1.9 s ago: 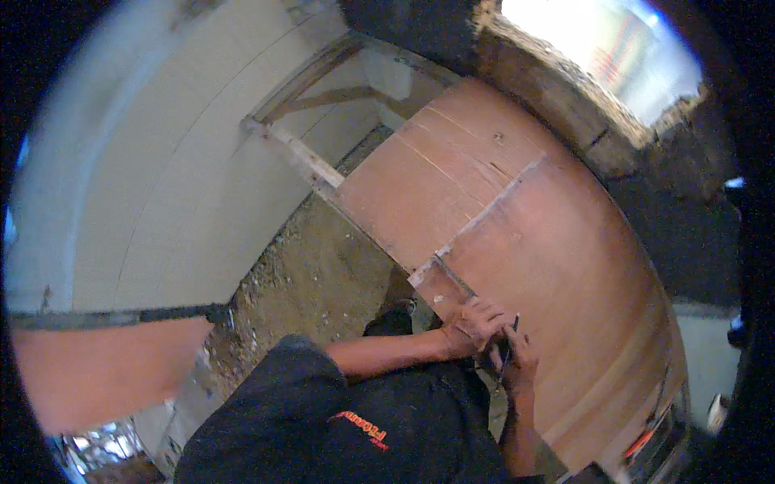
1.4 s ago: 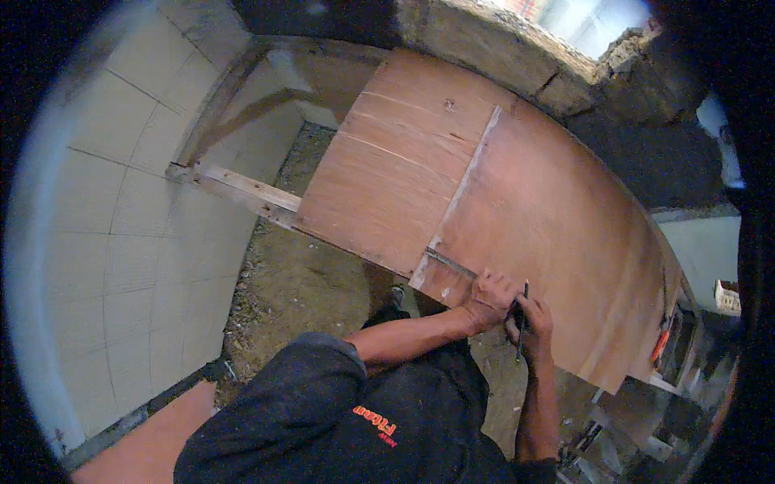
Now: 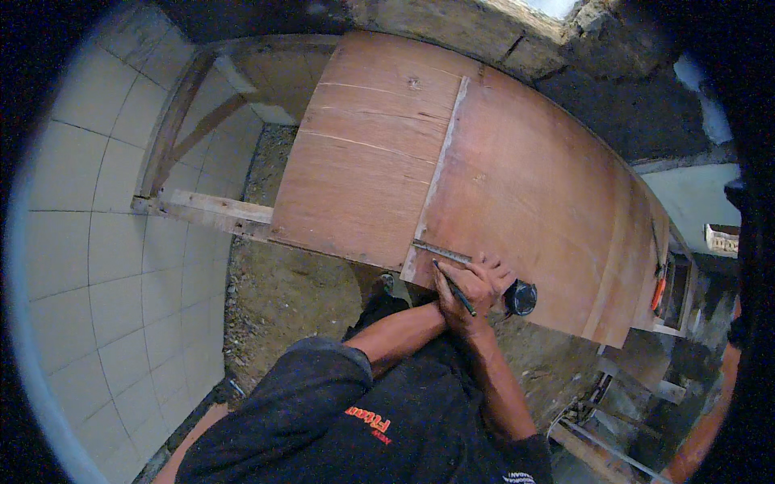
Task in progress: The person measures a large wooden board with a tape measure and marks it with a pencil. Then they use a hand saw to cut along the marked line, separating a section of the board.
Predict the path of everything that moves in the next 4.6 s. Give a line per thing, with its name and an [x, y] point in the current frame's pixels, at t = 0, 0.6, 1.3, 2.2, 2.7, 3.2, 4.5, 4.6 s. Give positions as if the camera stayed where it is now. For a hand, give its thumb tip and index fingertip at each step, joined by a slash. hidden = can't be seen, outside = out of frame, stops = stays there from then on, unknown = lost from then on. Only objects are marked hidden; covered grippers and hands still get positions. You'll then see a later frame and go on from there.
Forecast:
black tape measure: [521, 298] [520, 298] [520, 298] [511, 293] [521, 296] [476, 334] [617, 263] [619, 260]
dark pencil: [457, 292] [454, 290] [455, 291] [534, 291] [532, 292] [487, 371] [564, 407] [561, 405]
left hand: [503, 289]/[507, 276] [503, 287]/[509, 276] [504, 283]/[512, 273] [501, 281]/[504, 273] [509, 301]/[513, 287] [480, 312]/[489, 322] [613, 275]/[609, 258] [618, 270]/[618, 252]
right hand: [439, 275]/[442, 263] [440, 276]/[440, 262] [439, 275]/[440, 267] [519, 272]/[531, 253] [510, 303]/[525, 280] [473, 346]/[497, 320] [564, 406]/[551, 410] [560, 404]/[548, 410]

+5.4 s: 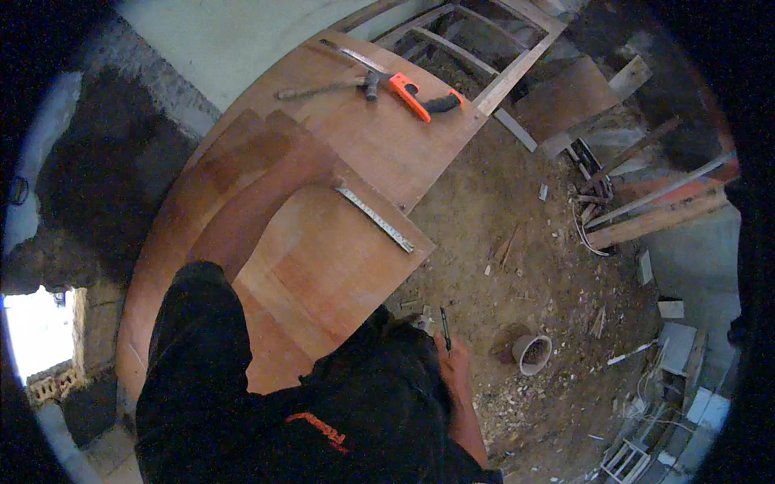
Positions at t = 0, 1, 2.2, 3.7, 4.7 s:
dark pencil: [444, 328] [474, 275] [436, 247] stops
right hand: [437, 337]/[440, 345] [458, 256]/[446, 262] [411, 238]/[414, 234] stops

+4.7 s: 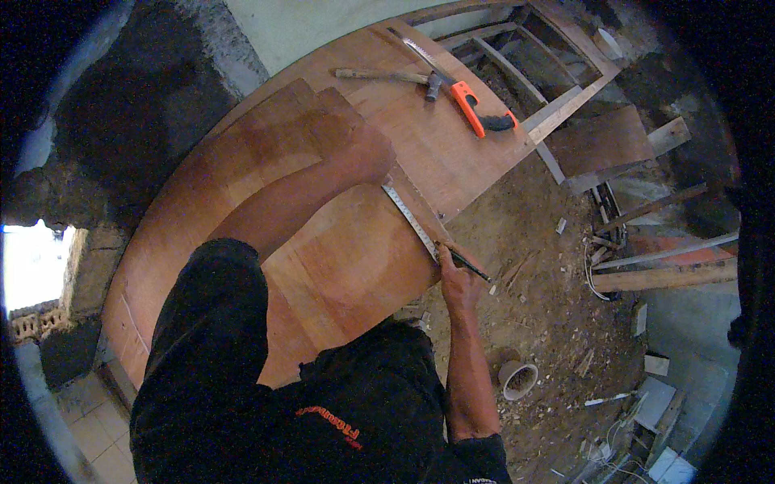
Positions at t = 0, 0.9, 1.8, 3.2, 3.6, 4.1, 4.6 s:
black tape measure: [381, 180] [377, 180] [378, 181] [382, 181] [382, 182] [392, 184] [391, 155]
dark pencil: [465, 263] [489, 266] [495, 285] [467, 267] [467, 268] [473, 275] [515, 254]
left hand: [379, 171]/[374, 159] [375, 175]/[371, 163] [376, 178]/[372, 161] [382, 179]/[378, 163] [384, 183]/[378, 163] [397, 185]/[393, 173] [433, 224]/[423, 216]
right hand: [442, 248]/[446, 244] [467, 247]/[467, 249] [474, 269]/[474, 268] [446, 251]/[447, 248] [445, 252]/[446, 246] [448, 253]/[444, 249] [495, 249]/[491, 241]

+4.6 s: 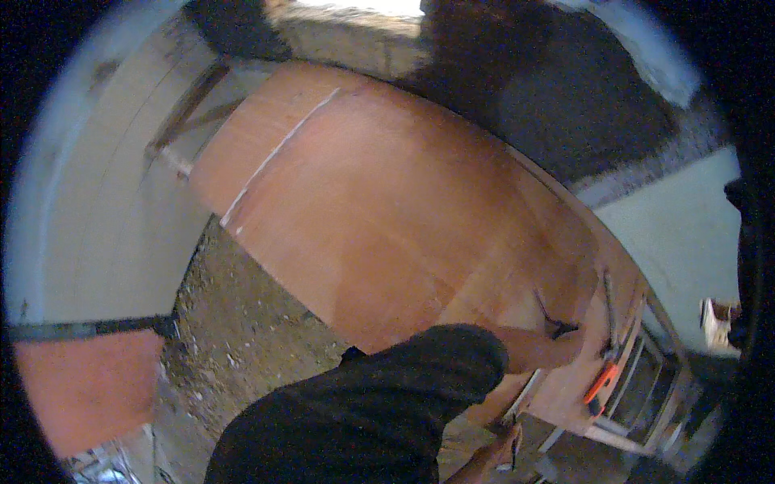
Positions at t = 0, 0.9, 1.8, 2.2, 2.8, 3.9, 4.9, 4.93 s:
black tape measure: [562, 329] [435, 365] stops
dark pencil: [515, 445] [533, 437] [529, 414] [522, 408] [520, 410] [516, 407] [533, 413] [540, 422]
left hand: [524, 386]/[524, 373] [453, 371]/[432, 361] [443, 379]/[425, 366] [444, 377]/[426, 365] [446, 377]/[427, 363] [446, 376]/[428, 357] [450, 375]/[428, 363] [452, 377]/[427, 367]
right hand: [513, 430]/[514, 424] [535, 423]/[537, 419] [515, 406]/[518, 402] [507, 403]/[510, 398] [506, 406]/[510, 401] [502, 403]/[507, 398] [530, 403]/[529, 396] [539, 403]/[537, 396]

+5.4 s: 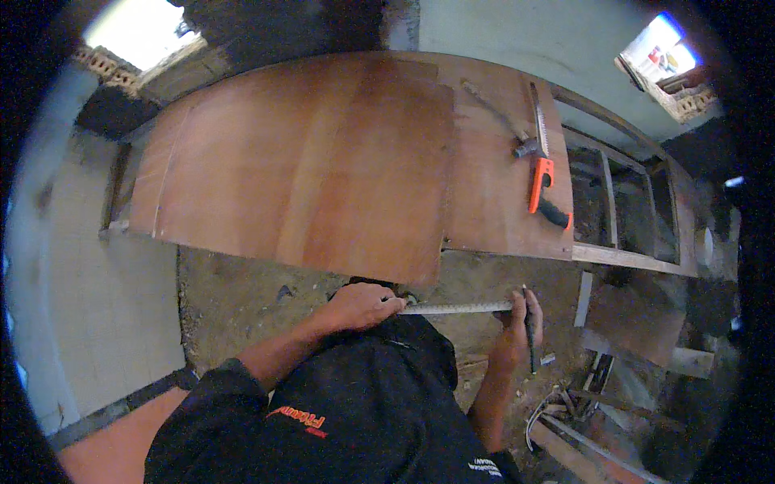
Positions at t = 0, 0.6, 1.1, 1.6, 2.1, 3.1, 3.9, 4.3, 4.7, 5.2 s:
black tape measure: [389, 302] [413, 250] [420, 213] [469, 179] [495, 164] stops
dark pencil: [529, 329] [567, 266] [675, 246] [552, 189] [511, 173] [522, 183] stops
large plywood board: [309, 167] [309, 167] [309, 167] [309, 167] [309, 167] [319, 190] [253, 167] [178, 147] [281, 228] [305, 247]
orange-handled hand saw: [544, 175] [544, 175] [544, 175] [544, 175] [544, 175] [547, 187] [555, 261] [574, 318] [553, 336] [395, 376]
left hand: [403, 308]/[391, 309] [423, 254]/[421, 267] [430, 223]/[430, 231] [475, 181]/[469, 192] [491, 167]/[494, 183] [451, 194]/[454, 177] [303, 49]/outside unknown
right hand: [520, 297]/[526, 290] [558, 222]/[559, 225] [653, 203]/[658, 206] [540, 157]/[546, 163] [487, 170]/[508, 164] [532, 220]/[561, 218] [554, 291]/[552, 291] [562, 356]/[560, 340] [542, 390]/[533, 361] [369, 433]/[389, 403]

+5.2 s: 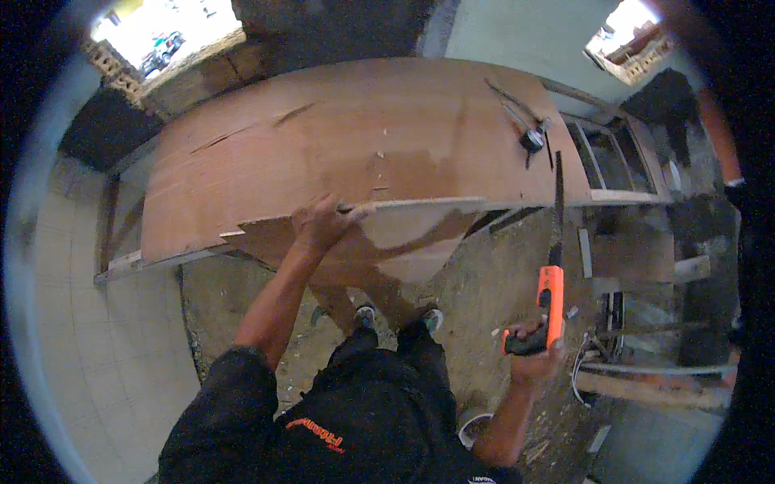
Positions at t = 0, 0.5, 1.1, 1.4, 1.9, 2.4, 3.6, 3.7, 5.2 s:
orange-handled hand saw: [552, 286] [495, 310] [477, 289] [476, 279] [473, 276] [479, 277] [471, 303] [471, 304] [462, 239]
left hand: [366, 212]/[335, 210] [424, 177]/[412, 163] [426, 177]/[415, 178] [426, 178]/[417, 175] [431, 181]/[415, 178] [425, 184]/[416, 182] [431, 203]/[430, 188] [429, 204]/[429, 189] [421, 185]/[414, 182]
right hand: [556, 340]/[548, 317] [472, 352]/[493, 339] [449, 316]/[469, 296] [448, 308]/[461, 288] [451, 304]/[464, 284] [461, 305]/[473, 283] [456, 299]/[465, 280] [455, 301]/[464, 282] [441, 282]/[448, 261]

